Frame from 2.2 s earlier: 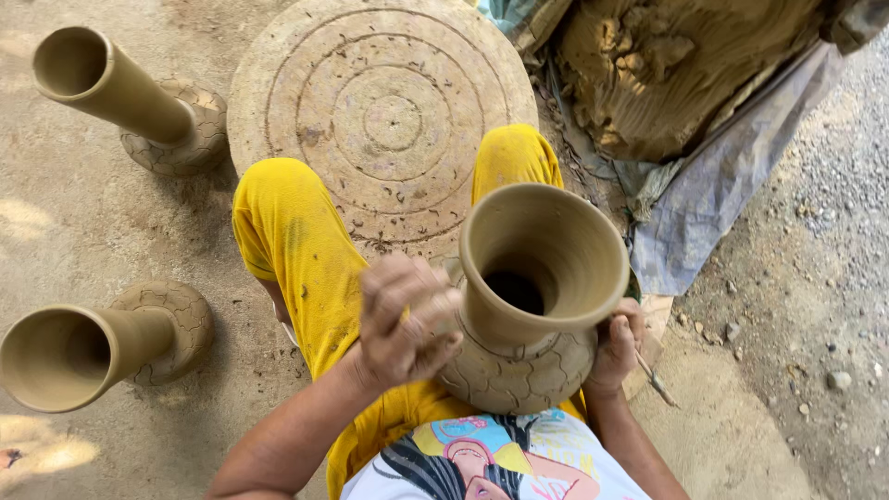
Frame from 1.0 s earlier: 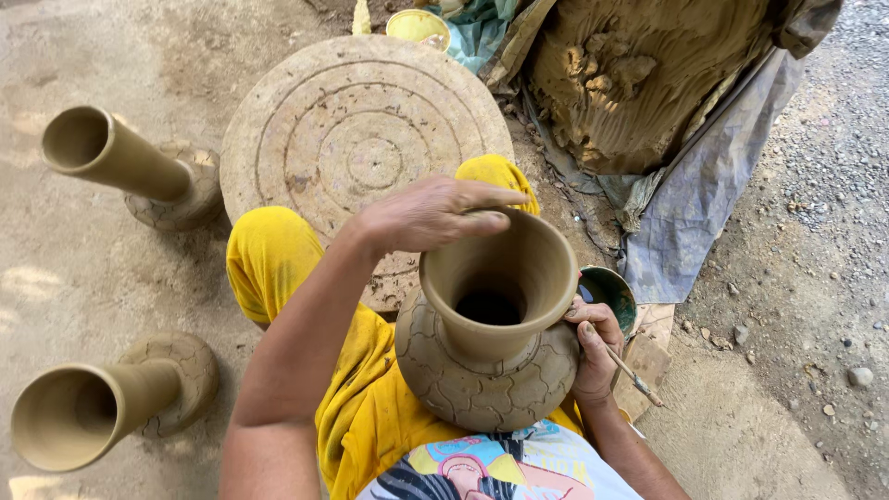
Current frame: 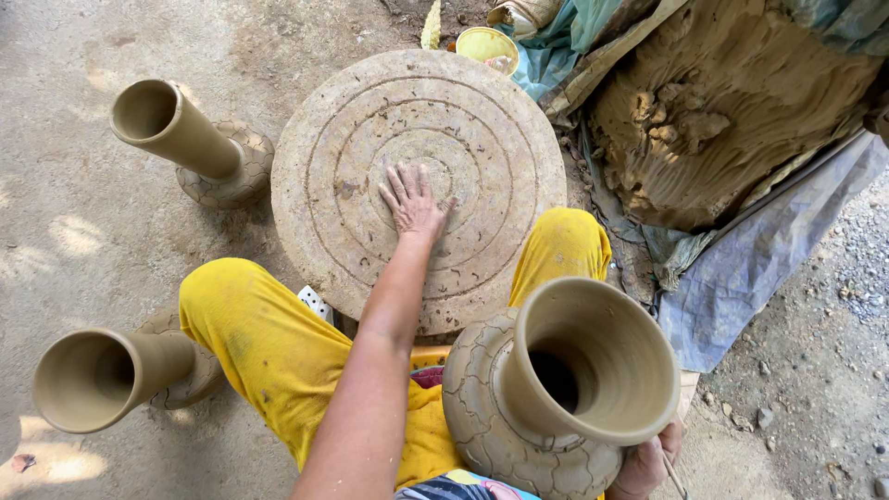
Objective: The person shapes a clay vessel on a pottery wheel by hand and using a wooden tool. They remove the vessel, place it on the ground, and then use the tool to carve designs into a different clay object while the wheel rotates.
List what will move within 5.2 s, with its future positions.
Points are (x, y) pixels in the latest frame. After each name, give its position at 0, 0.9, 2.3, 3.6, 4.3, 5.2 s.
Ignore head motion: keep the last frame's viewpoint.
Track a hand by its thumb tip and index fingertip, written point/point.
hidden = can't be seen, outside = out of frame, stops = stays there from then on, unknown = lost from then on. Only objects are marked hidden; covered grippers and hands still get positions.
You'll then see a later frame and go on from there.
carved clay vase: (549, 396) (520, 392) (420, 177) (406, 205) stops
round pottery wheel: (418, 186) (416, 222) (416, 222) (416, 222) (416, 222) (388, 253)
thin carving tool: (672, 475) (659, 473) (533, 140) (541, 164) (501, 232) (471, 242)
left hand: (457, 196)/(419, 163) (440, 374)/(455, 333) (343, 142)/(348, 132) (328, 172)/(336, 163) (360, 310)/(331, 299) (368, 294)/(357, 283)
right hand: (647, 431)/(646, 407) (617, 416)/(599, 401) (492, 129)/(487, 135) (509, 147)/(504, 151) (504, 255)/(510, 230) (479, 268)/(475, 252)

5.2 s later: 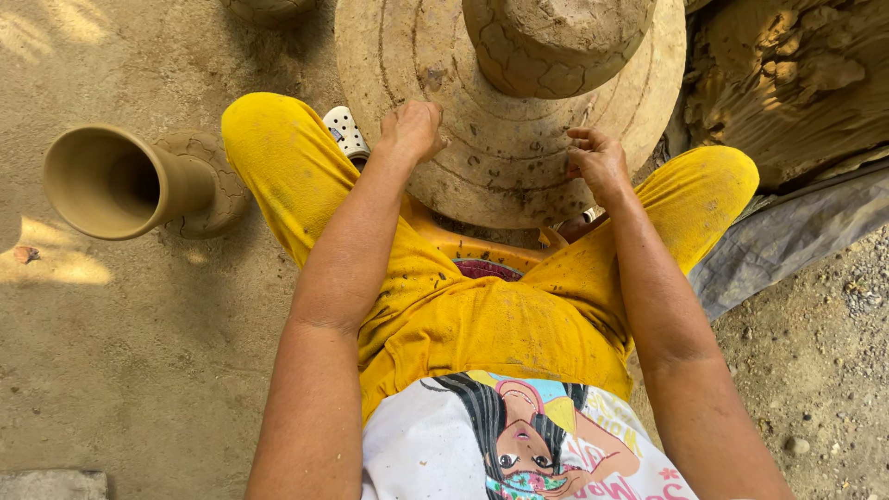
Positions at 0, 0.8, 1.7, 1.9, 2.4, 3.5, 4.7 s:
round pottery wheel: (510, 94) (497, 104) (409, 164) (417, 168) (501, 84) stops
tan plastic tool container: hidden hidden hidden hidden (556, 426) (582, 404) (496, 197)
yellow-lidded jar with plastic bags: hidden hidden hidden hidden (570, 428) (596, 420) (466, 167)
small red and white box: hidden hidden hidden hidden hidden (577, 419) (511, 167)
left hand: (441, 144)/(428, 129) (384, 62)/(385, 67) (288, 139)/(274, 135) (322, 212)/(271, 173) (322, 211)/(279, 161) (350, 166)/(336, 127) (463, 173)/(440, 145)
right hand: (571, 152)/(570, 132) (575, 157)/(574, 145) (477, 220)/(478, 204) (491, 234)/(493, 221) (625, 383)/(625, 395) (568, 425)/(574, 421) (538, 140)/(530, 153)

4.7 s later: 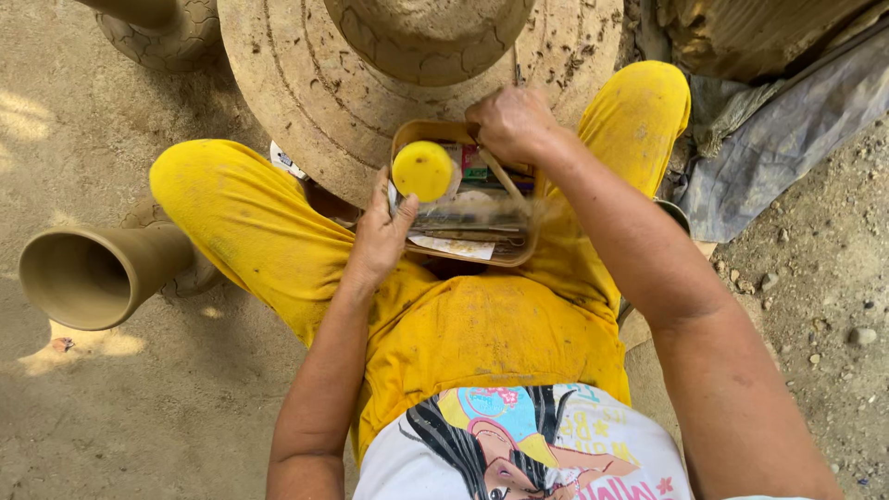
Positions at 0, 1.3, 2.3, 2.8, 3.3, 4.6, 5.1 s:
yellow-lidded jar with plastic bags: (425, 172) (432, 180) (362, 173) (382, 196) (471, 219) (445, 221) (429, 252)
small red and white box: (469, 162) (443, 157) stops
white paper heart: hidden hidden hidden (443, 224) (454, 251) stops
left hand: (415, 193)/(389, 161) (425, 206)/(421, 191) (360, 202)/(358, 159) (380, 223)/(380, 208) (457, 231)/(460, 215) (438, 241)/(436, 212) (440, 186)/(442, 177)
right hand: (494, 118)/(491, 132) (569, 211)/(564, 198) (499, 189)/(501, 190) (480, 226)/(472, 201) (569, 203)/(561, 185) (464, 263)/(450, 194) (458, 281)/(455, 232)

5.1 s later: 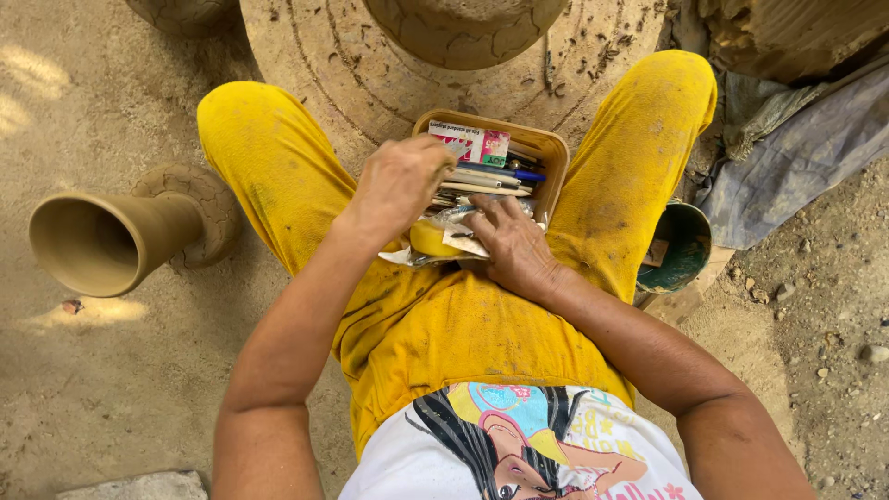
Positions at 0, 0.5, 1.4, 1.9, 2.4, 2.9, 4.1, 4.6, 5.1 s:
yellow-lidded jar with plastic bags: (438, 236) (437, 248) (432, 249) (437, 293) (577, 172) (661, 179) (643, 171) stops
small red and white box: (468, 144) (427, 138) (449, 211) (450, 255) (530, 124) (607, 133) (598, 125) (606, 122) (606, 131)
white paper heart: (470, 231) (470, 231) (470, 231) (470, 231) (470, 231) (470, 231) (442, 124) (451, 128) (451, 134)
left hand: (453, 169)/(457, 160) (472, 161)/(484, 144) (440, 183)/(442, 150) (420, 141)/(422, 120) (407, 127)/(409, 117) (471, 210)/(505, 192) (446, 177)/(495, 147) (440, 185)/(470, 179) (415, 193)/(486, 193)
right hand: (465, 267)/(466, 217) (472, 259)/(465, 219) (477, 255)/(470, 236) (493, 285)/(481, 281) (585, 234)/(597, 184) (640, 236)/(662, 193) (624, 227)/(645, 186) (630, 228)/(653, 184) (630, 234)/(650, 192)

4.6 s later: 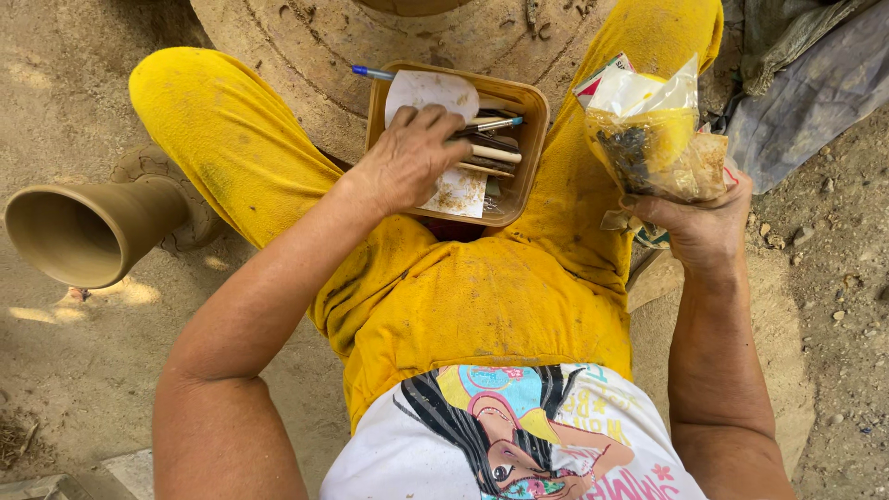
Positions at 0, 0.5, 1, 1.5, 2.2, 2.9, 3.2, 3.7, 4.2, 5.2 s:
yellow-lidded jar with plastic bags: (650, 139) (646, 145) (653, 138) (653, 138) (643, 142) (646, 138) (645, 137) (642, 133) (621, 145) (406, 175)
white paper heart: (432, 97) (431, 105) (436, 99) (449, 104) (488, 128) (488, 128) (488, 128) (488, 128) (488, 128) hidden
flat wooden shaping tool: hidden hidden hidden (490, 152) (463, 152) (502, 188) (514, 240) (507, 234) (288, 127) (390, 200)
left hand: (424, 162)/(456, 153) (397, 172)/(473, 168) (412, 144)/(413, 132) (440, 147)/(417, 156) (467, 185)/(475, 176) (465, 216)/(488, 171) (485, 262)/(520, 229) (490, 259)/(509, 215) (309, 164)/(301, 130) (412, 215)/(423, 212)
right hand: (627, 204)/(654, 153) (627, 210)/(650, 162) (632, 206)/(655, 155) (633, 205)/(661, 152) (626, 207)/(654, 155) (632, 207)/(656, 163) (630, 206)/(653, 161) (630, 203)/(649, 159) (617, 211)/(636, 153) (430, 209)/(435, 98)

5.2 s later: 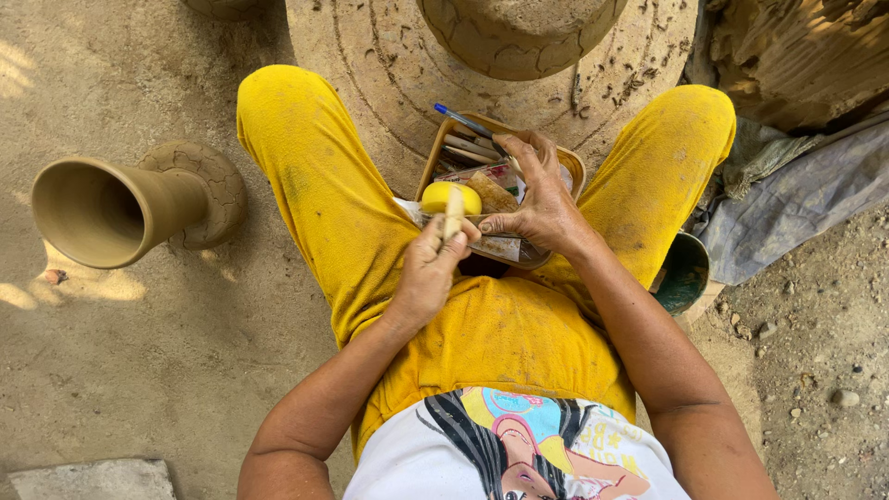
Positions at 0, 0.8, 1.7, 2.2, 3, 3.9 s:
tan plastic tool container: (500, 190) (498, 189) (715, 275) (772, 400) (631, 354) (631, 354)
yellow-lidded jar with plastic bags: (461, 199) (469, 179) (702, 261) (831, 396) (653, 353) (653, 353)
small red and white box: hidden (471, 140) (704, 191) hidden hidden hidden
flat wooden shaping tool: (453, 215) (499, 213) (371, 215) (546, 182) (580, 106) (662, 49)
blue-capped pen: (463, 121) (472, 115) (726, 307) (863, 411) hidden hidden
left hand: (466, 232)/(475, 231) (490, 239)/(482, 231) (355, 221)/(383, 189) (533, 177)/(530, 158) (550, 82)/(552, 94) (547, 51)/outside
right hand: (478, 231)/(498, 139) (567, 157)/(559, 133) (833, 304)/(805, 261) (761, 418)/(753, 409) (715, 378)/(711, 375) (646, 57)/(678, 11)

